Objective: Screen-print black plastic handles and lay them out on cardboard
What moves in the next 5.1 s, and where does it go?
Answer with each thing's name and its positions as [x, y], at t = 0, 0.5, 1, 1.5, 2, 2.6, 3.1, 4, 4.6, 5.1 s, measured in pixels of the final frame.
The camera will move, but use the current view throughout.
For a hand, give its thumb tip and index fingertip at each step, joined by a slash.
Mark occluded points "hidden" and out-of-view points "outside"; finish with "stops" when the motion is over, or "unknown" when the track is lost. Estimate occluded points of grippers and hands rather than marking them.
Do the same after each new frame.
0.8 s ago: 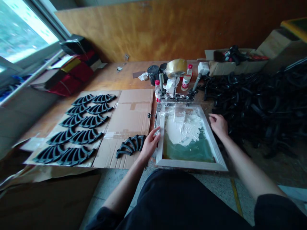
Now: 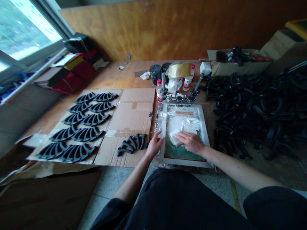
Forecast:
screen printing frame with yellow edge: [184, 134] [191, 136] [178, 100] stops
ink-covered squeegee: [177, 137] [181, 113] hidden hidden hidden hidden hidden hidden hidden hidden
black plastic handle: hidden hidden [179, 133] [121, 161] [116, 150] [116, 148] [119, 143] [117, 139] [116, 135] hidden
black plastic handle: [143, 141] [143, 141] [143, 141] [143, 141] [141, 137] [128, 129] [145, 119] stops
fan-shaped bunch of black handles: [134, 144] [134, 144] [134, 144] [134, 144] [126, 142] [125, 143] [129, 140] [127, 136] [127, 130] [126, 93]
left hand: [164, 138]/[161, 133] [157, 126]/[163, 126] [166, 121]/[171, 122] [124, 156]/[131, 159] [123, 146]/[127, 155] [124, 144]/[124, 152] [126, 144]/[123, 149] [126, 142]/[123, 141] [135, 137]/[131, 132] [131, 101]/[130, 96]
right hand: [184, 140]/[177, 139] [197, 102]/[198, 95] [185, 135]/[186, 136] [142, 149]/[142, 147] [139, 145]/[140, 144] [128, 132]/[131, 133] [138, 144]/[140, 144] [138, 144]/[137, 141] [138, 145]/[137, 142] [145, 149]/[137, 147]

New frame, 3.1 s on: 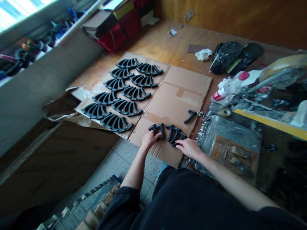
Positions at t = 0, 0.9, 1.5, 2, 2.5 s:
black plastic handle: [153, 129] [155, 126] [153, 120] hidden hidden
fan-shaped bunch of black handles: [168, 134] [167, 129] [167, 120] [176, 73] [171, 69]
left hand: [161, 133]/[155, 137] [164, 133]/[160, 130] [172, 131]/[169, 123] [178, 85]/[177, 78] [175, 78]/[173, 72]
right hand: [178, 143]/[177, 142] [177, 142]/[175, 137] [176, 142]/[173, 137] [174, 144]/[168, 139] [172, 143]/[167, 138]

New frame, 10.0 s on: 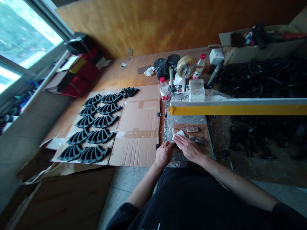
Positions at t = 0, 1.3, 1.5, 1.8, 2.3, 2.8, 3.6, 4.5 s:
white tissue: [179, 135] [226, 139] [230, 117] [207, 91] [198, 88] stops
black plastic handle: [172, 144] [173, 144] [182, 145] hidden hidden hidden hidden hidden
loose clump of black handles: hidden hidden hidden hidden [224, 81] [223, 79] [225, 91] [242, 123]
left hand: [172, 149]/[175, 145] [171, 148]/[172, 145] [182, 147]/[180, 146] unknown
right hand: [181, 147]/[172, 140] [231, 125]/[226, 126] [237, 114]/[233, 113] [217, 90]/[213, 87] [222, 72]/[220, 72] [222, 72]/[223, 70] [221, 85]/[223, 84] [253, 123]/[242, 112]

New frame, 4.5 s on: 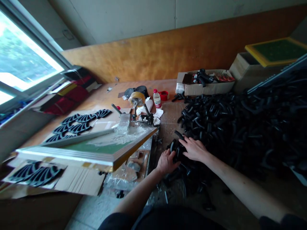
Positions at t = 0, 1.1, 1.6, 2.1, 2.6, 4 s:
screen printing frame with yellow edge: [103, 146] [103, 146] [103, 146] [139, 145] [144, 159] [147, 128]
ink-covered squeegee: [124, 123] [124, 123] [124, 123] [124, 123] [125, 144] hidden
loose clump of black handles: [179, 151] [160, 155] [160, 155] hidden hidden hidden
black plastic handle: hidden [118, 167] [109, 167] [77, 169] stops
left hand: [179, 162]/[175, 155] [111, 171]/[116, 170] [102, 162]/[107, 160] [74, 144]/[95, 143] [116, 164]/[119, 156] [76, 139]/[95, 135]
right hand: [185, 152]/[179, 140] [149, 161]/[158, 151] [132, 164]/[131, 161] [127, 174]/[128, 170] [131, 146]/[130, 141] [143, 149]/[147, 150]

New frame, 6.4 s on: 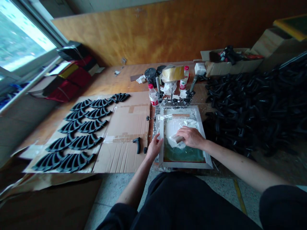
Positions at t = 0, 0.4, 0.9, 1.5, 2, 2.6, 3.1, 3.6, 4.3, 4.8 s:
screen printing frame with yellow edge: [183, 137] [185, 138] [204, 105] [199, 101] [199, 101] [184, 138] [184, 136] [184, 137] [198, 100] [198, 100]
ink-covered squeegee: [178, 137] [176, 120] [177, 95] [177, 95] [177, 95] [177, 95] [180, 145] [177, 125] hidden hidden
black plastic handle: hidden hidden [178, 136] hidden hidden [133, 148] stops
black plastic handle: hidden hidden hidden [202, 131] [177, 138] hidden hidden hidden [175, 135] [165, 141]
left hand: [162, 139]/[159, 134] [162, 137]/[159, 132] [151, 112]/[160, 112] unknown
right hand: [183, 140]/[180, 142] [178, 124]/[174, 116] [185, 134]/[187, 134] [201, 137]/[200, 132] [180, 138]/[176, 136] [192, 118]/[192, 110] [184, 143]/[181, 145] [176, 130]/[173, 124] [177, 139]/[179, 139] [221, 128]/[214, 129]

